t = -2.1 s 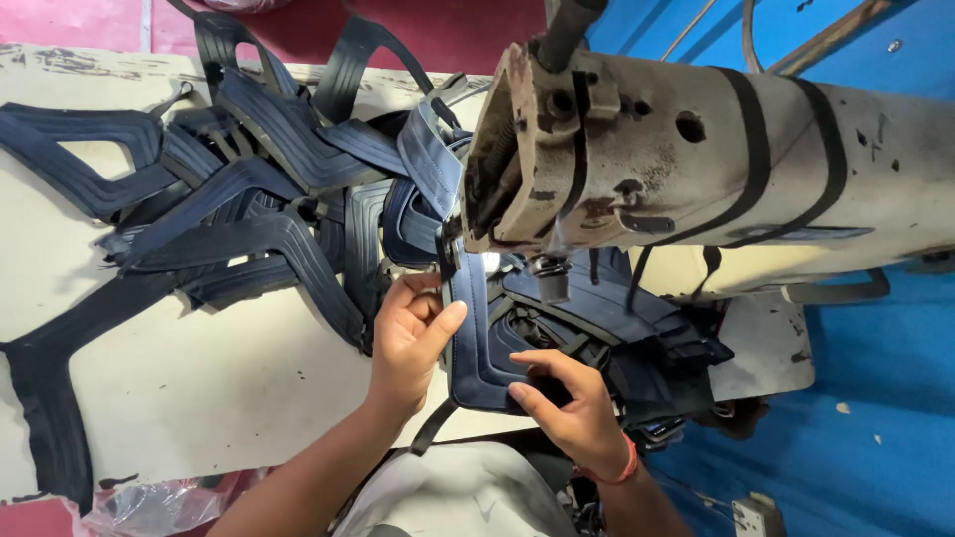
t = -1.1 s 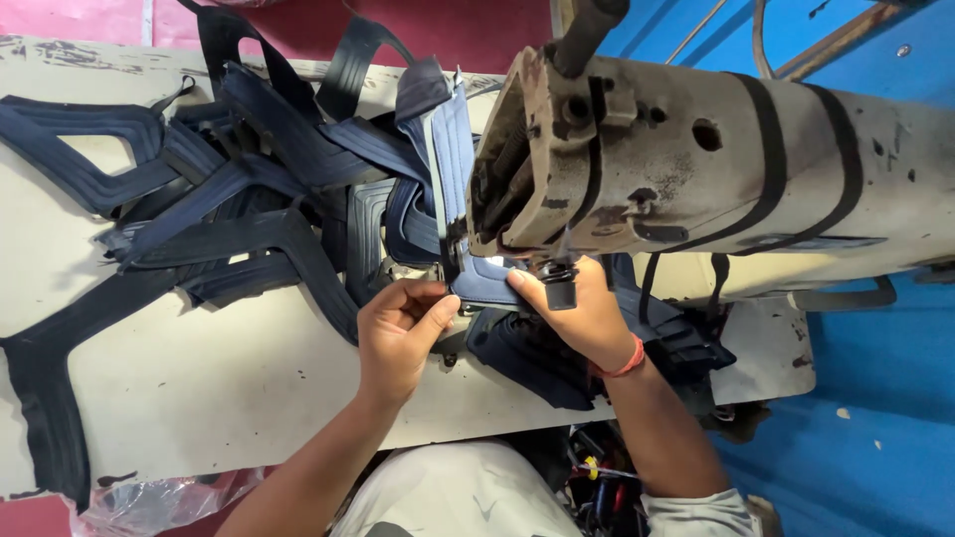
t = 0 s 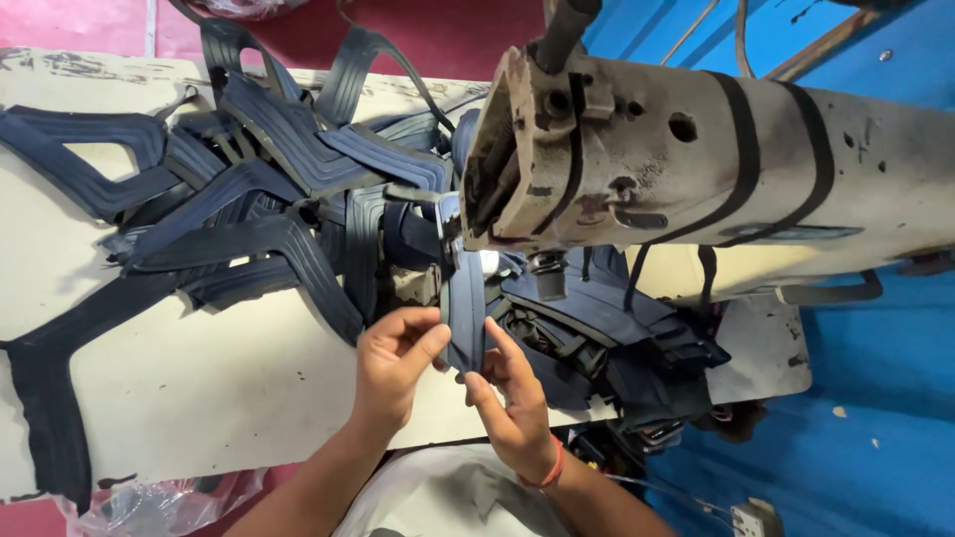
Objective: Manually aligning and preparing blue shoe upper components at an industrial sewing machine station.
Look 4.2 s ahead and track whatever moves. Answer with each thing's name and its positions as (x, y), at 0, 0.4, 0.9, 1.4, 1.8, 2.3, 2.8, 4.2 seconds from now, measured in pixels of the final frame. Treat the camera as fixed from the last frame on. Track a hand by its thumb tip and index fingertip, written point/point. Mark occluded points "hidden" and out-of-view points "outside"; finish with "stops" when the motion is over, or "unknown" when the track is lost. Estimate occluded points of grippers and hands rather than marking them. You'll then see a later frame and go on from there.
navy ribbed V-shaped shoe upper piece: (461, 265) (450, 230) (441, 194) (455, 169) (455, 169) (455, 169) (455, 169) hidden
navy smooth V-shaped shoe upper piece: (552, 380) (552, 380) (552, 380) (473, 367) (445, 399) (447, 404) (459, 380) (460, 275)
left hand: (442, 334)/(443, 320) (442, 278)/(435, 268) (427, 227)/(415, 212) (461, 356)/(448, 335) (455, 308)/(446, 278) (444, 292)/(435, 284) (440, 295)/(434, 263) (429, 240)/(440, 225)
right hand: (471, 382)/(488, 322) (476, 335)/(484, 286) (477, 306)/(481, 268) (484, 406)/(481, 375) (472, 455)/(469, 434) (482, 464)/(477, 433) (502, 427)/(492, 395) (484, 315)/(484, 280)

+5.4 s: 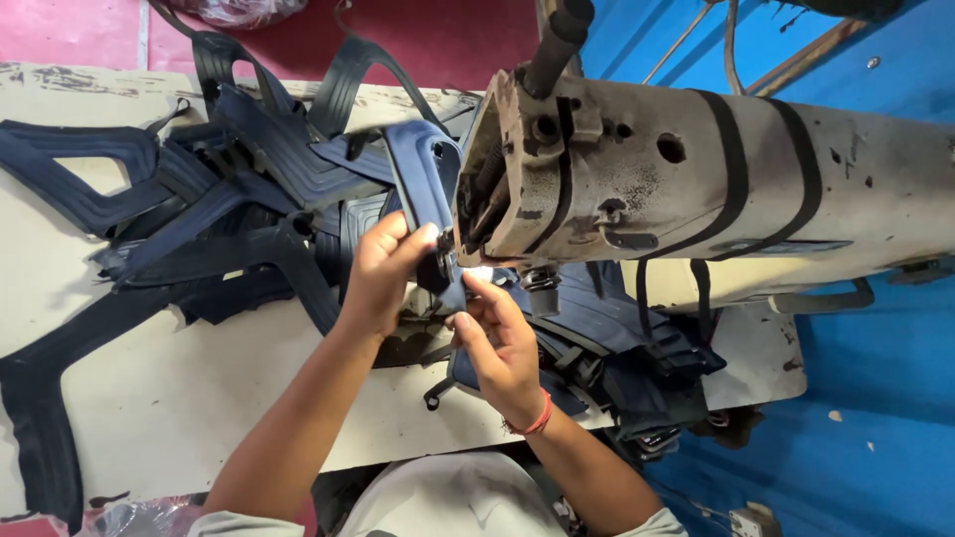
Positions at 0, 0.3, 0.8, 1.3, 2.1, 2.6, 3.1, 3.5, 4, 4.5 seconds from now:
navy smooth V-shaped shoe upper piece: (422, 201) (401, 182) (360, 332) (364, 333) (399, 334) (436, 340) (441, 348) (443, 343) (445, 350) (437, 319)
left hand: (429, 231)/(442, 227) (413, 219)/(429, 203) (399, 307)/(391, 293) (407, 297)/(395, 288) (375, 374)/(359, 379) (431, 369)/(408, 308) (433, 359)/(412, 296) (437, 361)/(410, 302) (442, 400)/(432, 362) (430, 377)/(423, 331)
right hand: (462, 322)/(466, 278) (460, 336)/(469, 287) (532, 305)/(543, 295) (522, 360)/(546, 343) (470, 340)/(470, 302) (474, 328)/(478, 288) (917, 294)/(949, 274) (526, 342)/(539, 298) (457, 326)/(453, 279) (462, 327)/(457, 282)

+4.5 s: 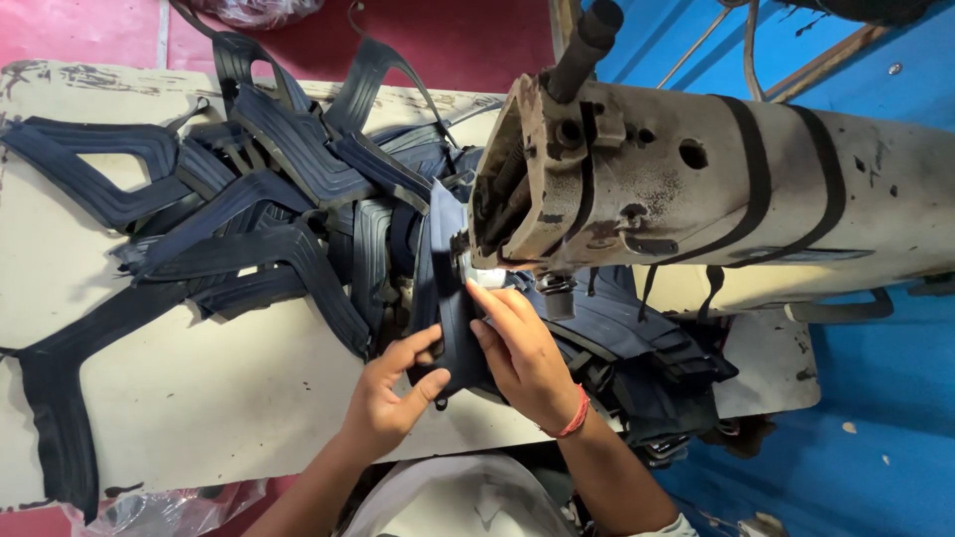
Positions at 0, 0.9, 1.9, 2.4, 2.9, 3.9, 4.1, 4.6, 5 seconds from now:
navy smooth V-shaped shoe upper piece: (451, 321) (421, 257) (439, 284) (445, 252) (431, 224) (416, 246) stops
navy ribbed V-shaped shoe upper piece: (493, 380) (493, 380) (493, 380) (493, 380) (493, 380) (464, 348) (468, 370) (476, 394) (480, 353)
left hand: (442, 379)/(436, 333) (426, 291)/(429, 266) (452, 379)/(437, 350) (440, 324)/(435, 298) (438, 277)/(433, 267) (448, 275)/(441, 256) (462, 343)/(454, 307) (462, 337)/(454, 302) (458, 370)/(454, 342)
right hand: (475, 330)/(472, 285) (489, 315)/(477, 275) (472, 330)/(471, 286) (478, 330)/(472, 285) (487, 324)/(478, 290) (472, 370)/(497, 298) (475, 413)/(477, 374) (512, 429)/(506, 400) (522, 378)/(519, 347)

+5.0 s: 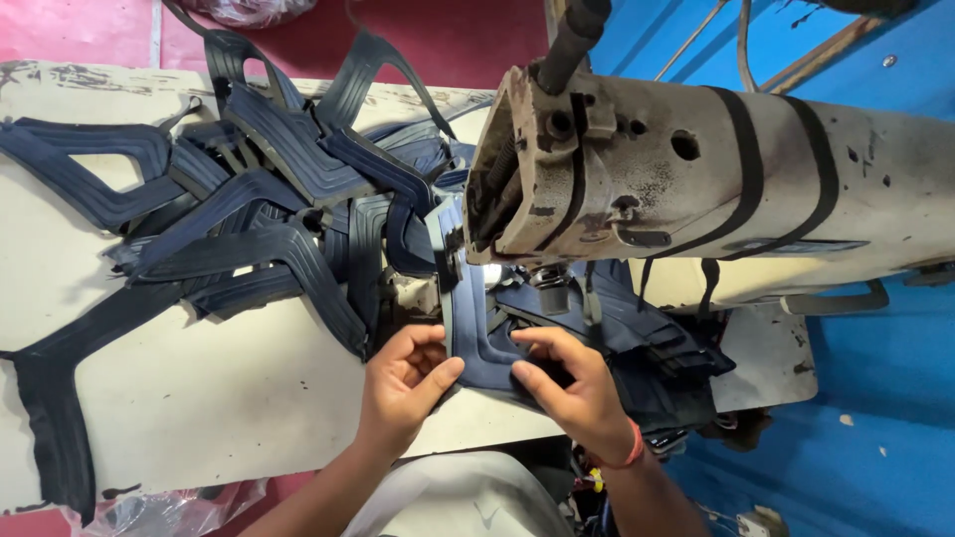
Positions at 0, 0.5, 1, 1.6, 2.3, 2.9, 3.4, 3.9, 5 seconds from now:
navy ribbed V-shaped shoe upper piece: (475, 346) (467, 285) (470, 287) (462, 280) (440, 206) (433, 183) stops
navy smooth V-shaped shoe upper piece: hidden (490, 368) (490, 368) (490, 368) (490, 368) (472, 383) (455, 409) (449, 418) (455, 290)
left hand: (454, 364)/(449, 336) (449, 327)/(447, 301) (435, 266)/(444, 245) (440, 344)/(440, 327) (431, 249)/(432, 239) (460, 385)/(447, 360) (462, 336)/(458, 302) (451, 306)/(437, 279) (442, 329)/(437, 305)
right hand: (518, 372)/(515, 341) (515, 300)/(514, 275) (503, 311)/(501, 288) (469, 376)/(487, 321) (481, 310)/(484, 271) (485, 428)/(495, 402) (494, 463)/(482, 448) (497, 466)/(483, 441) (522, 313)/(516, 287)

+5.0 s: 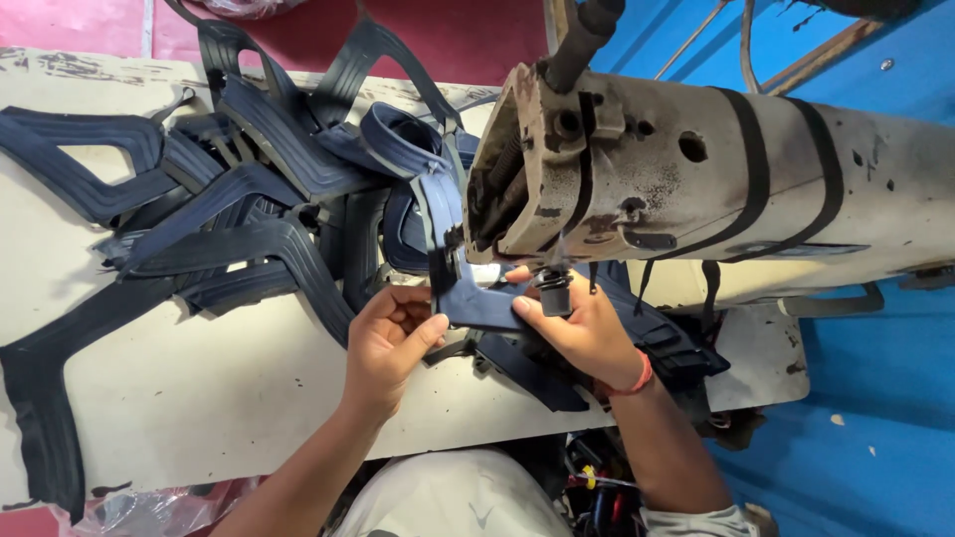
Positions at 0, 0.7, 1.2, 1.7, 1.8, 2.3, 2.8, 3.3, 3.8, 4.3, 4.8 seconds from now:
navy smooth V-shaped shoe upper piece: (455, 283) (459, 296) (446, 240) (437, 181) (429, 172) (346, 333) (384, 347) (408, 318) (459, 355) (455, 344) (447, 310)
left hand: (440, 323)/(435, 299) (433, 305)/(423, 278) (433, 321)/(429, 304) (438, 228)/(452, 228) (436, 221)/(450, 219) (424, 314)/(411, 291) (436, 318)/(419, 293) (369, 366)/(357, 344) (456, 411)/(432, 337) (448, 415)/(439, 365) (428, 342)/(428, 299)
right hand: (521, 308)/(515, 281) (470, 360)/(480, 308) (464, 353)/(474, 304) (467, 309)/(472, 273) (465, 320)/(472, 281) (464, 387)/(459, 365) (467, 382)/(462, 364) (485, 356)/(486, 328) (473, 320)/(470, 285) stops

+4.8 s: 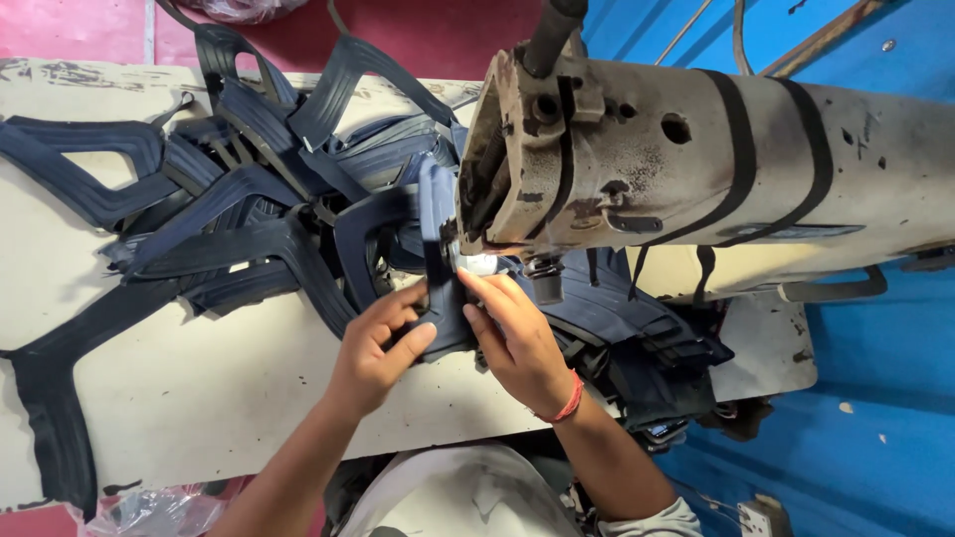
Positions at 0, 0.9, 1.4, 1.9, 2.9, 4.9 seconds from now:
navy smooth V-shaped shoe upper piece: (443, 298) (423, 262) (418, 265) (434, 264) (430, 242) (414, 208)
left hand: (428, 333)/(427, 290) (416, 300)/(414, 276) (431, 311)/(426, 290) (444, 357)/(430, 324) (437, 319)/(435, 284) (414, 219)/(437, 199)
right hand: (468, 313)/(461, 271) (481, 307)/(472, 267) (460, 317)/(460, 272) (463, 326)/(462, 277) (466, 317)/(460, 274) (517, 205)/(499, 186)

